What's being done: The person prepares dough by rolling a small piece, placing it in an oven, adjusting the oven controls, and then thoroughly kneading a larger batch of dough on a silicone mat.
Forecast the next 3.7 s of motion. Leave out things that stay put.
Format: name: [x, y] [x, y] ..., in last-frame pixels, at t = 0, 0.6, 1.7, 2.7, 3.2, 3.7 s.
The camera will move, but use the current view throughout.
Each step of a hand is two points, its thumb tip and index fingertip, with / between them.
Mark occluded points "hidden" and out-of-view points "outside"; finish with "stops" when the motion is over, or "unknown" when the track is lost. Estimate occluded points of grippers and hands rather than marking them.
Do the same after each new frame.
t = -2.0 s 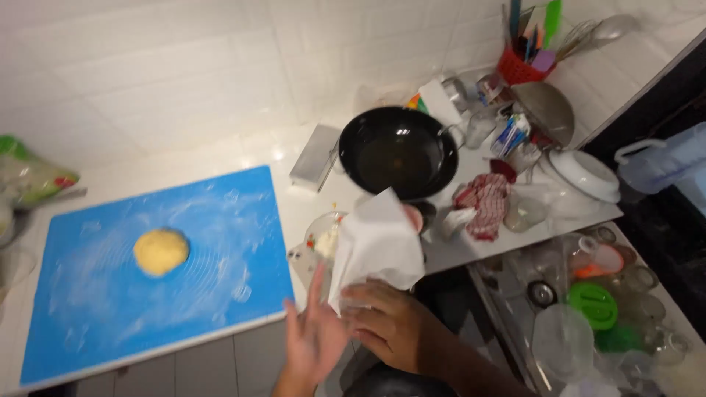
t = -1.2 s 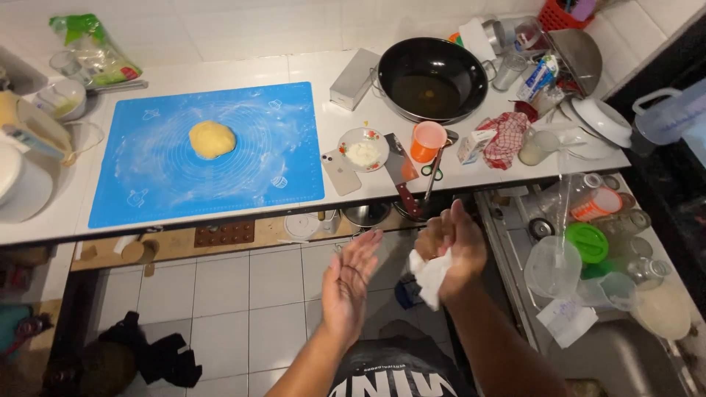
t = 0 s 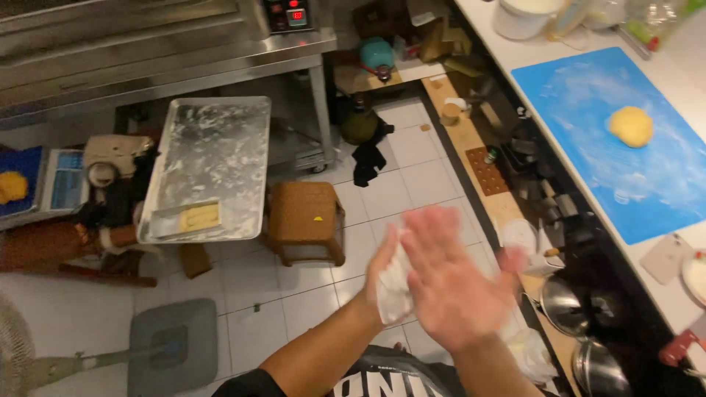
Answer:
white paper towel: [393, 287] [218, 274] hidden hidden hidden hidden
metal loaf pan with dough: [188, 219] [188, 219] [188, 219] hidden hidden outside
steel oven door with black handle: [116, 31] [116, 31] [116, 31] [73, 1] outside [83, 74]
left hand: [381, 218]/[419, 205] [220, 241]/[259, 231] [175, 278]/[172, 283] outside outside [54, 89]/[55, 83]
right hand: [547, 269]/[451, 221] [177, 307]/[190, 250] [208, 231]/[211, 184] unknown

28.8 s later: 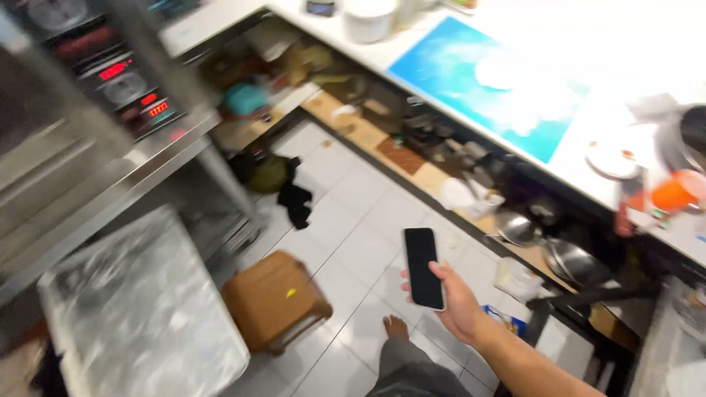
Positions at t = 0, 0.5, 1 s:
white smartphone: [424, 268] [595, 161] [584, 107]
right hand: [433, 264]/[415, 264] [588, 169]/[598, 162] [570, 111]/[591, 109]

